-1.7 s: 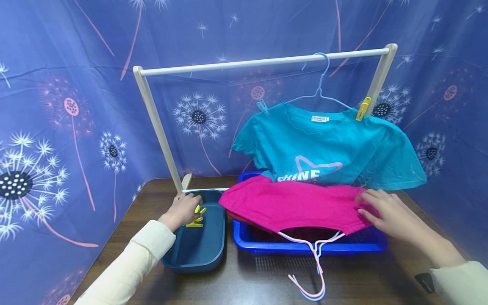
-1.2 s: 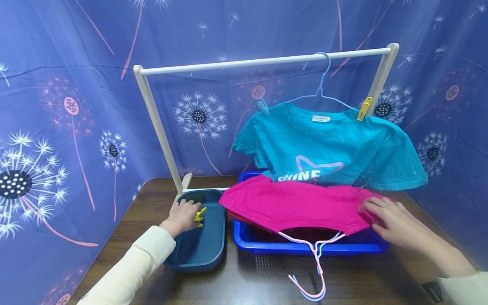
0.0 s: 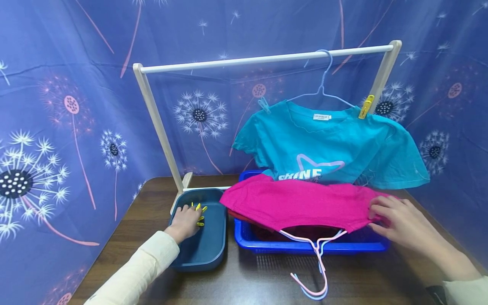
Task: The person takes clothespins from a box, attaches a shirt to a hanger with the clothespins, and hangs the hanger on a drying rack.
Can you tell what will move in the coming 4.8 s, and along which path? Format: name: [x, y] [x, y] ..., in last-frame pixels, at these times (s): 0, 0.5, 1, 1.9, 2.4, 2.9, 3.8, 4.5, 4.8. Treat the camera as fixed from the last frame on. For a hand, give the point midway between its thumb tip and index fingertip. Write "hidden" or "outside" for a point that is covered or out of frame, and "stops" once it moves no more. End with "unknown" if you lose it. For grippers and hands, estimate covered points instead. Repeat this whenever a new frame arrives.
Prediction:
pink T-shirt on pink hanger: [303, 205] [303, 203] [303, 199] [304, 187] [305, 186] stops
yellow clothespin: [201, 224] [200, 226] [204, 224] [202, 209] [202, 197] [210, 180] [232, 163] [248, 165] [251, 168]
left hand: [203, 223] [205, 226] [208, 229] [207, 213] [207, 199] [214, 183] [235, 163] [251, 165] [253, 166]
right hand: [377, 227] [374, 222] [377, 215] [379, 195] [377, 189] [374, 183] [374, 177] stops

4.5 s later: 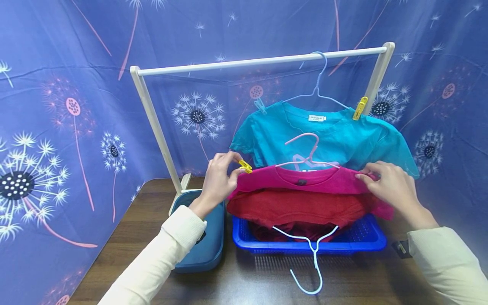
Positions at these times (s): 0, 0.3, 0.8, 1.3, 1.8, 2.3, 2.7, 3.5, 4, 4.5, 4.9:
left hand: [247, 166] [249, 167] [251, 168] [252, 168] [241, 173] [218, 184] [212, 192] [210, 208] stops

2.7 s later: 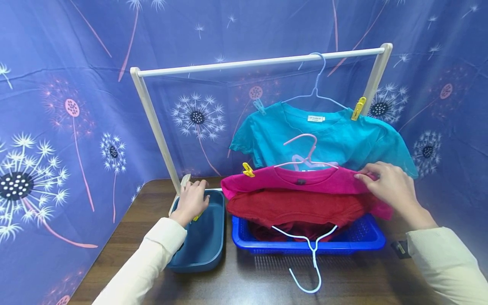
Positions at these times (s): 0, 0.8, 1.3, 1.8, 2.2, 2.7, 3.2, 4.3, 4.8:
yellow clothespin: [196, 218] hidden hidden [206, 214] [207, 216] [207, 214] [207, 212] [208, 184] [216, 168]
left hand: [212, 193] [210, 209] [211, 211] [208, 211] [210, 213] [209, 219] [208, 214] [215, 183] [222, 168]
right hand: [366, 176] [367, 177] [367, 177] [366, 177] [367, 177] [366, 176] [367, 175] [380, 177] [381, 177]

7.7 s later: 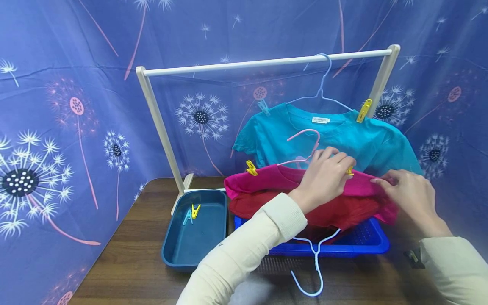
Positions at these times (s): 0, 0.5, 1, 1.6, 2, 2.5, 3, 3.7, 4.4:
pink T-shirt on pink hanger: [294, 181] [301, 181] [303, 181] [302, 181] [298, 182] [330, 184] [305, 184] stops
yellow clothespin: [350, 172] [360, 169] [359, 170] [358, 171] stops
left hand: [360, 171] [367, 167] [366, 170] [364, 167] [356, 170] [334, 177] [297, 171] [245, 164] [240, 177]

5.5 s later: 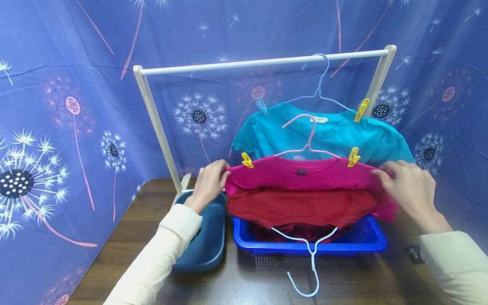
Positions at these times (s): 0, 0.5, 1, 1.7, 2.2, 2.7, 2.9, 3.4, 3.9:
pink T-shirt on pink hanger: [303, 178] [301, 170] [297, 160] [291, 150] [288, 146] [287, 150] [288, 151] [288, 152] [292, 152]
yellow clothespin: [247, 160] [245, 144] [240, 129] [232, 107] [228, 101] [230, 106] [231, 110] [233, 112] [241, 111]
yellow clothespin: [353, 157] [354, 142] [347, 125] [340, 103] [334, 96] [332, 101] [331, 104] stops
left hand: [233, 171] [229, 155] [224, 141] [215, 121] [212, 115] [214, 120] [215, 123] [214, 135] [207, 149]
right hand: [388, 171] [387, 159] [382, 144] [376, 122] [371, 115] [369, 120] [369, 123] [368, 125] [370, 129]

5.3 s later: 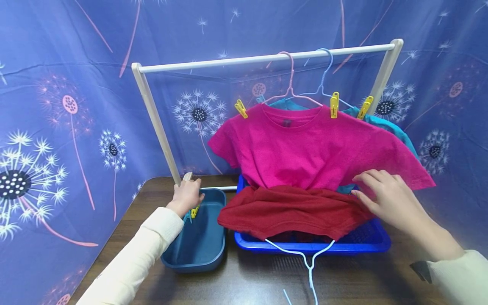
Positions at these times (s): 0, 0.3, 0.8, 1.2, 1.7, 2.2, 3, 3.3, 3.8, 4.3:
left hand: [204, 192] [204, 200] [203, 203] [203, 206] [201, 207] [201, 208] [206, 210] stops
right hand: [361, 189] [361, 204] [364, 216] [360, 221] [359, 223] [358, 224] [354, 221] [359, 219] [360, 213] [358, 205]

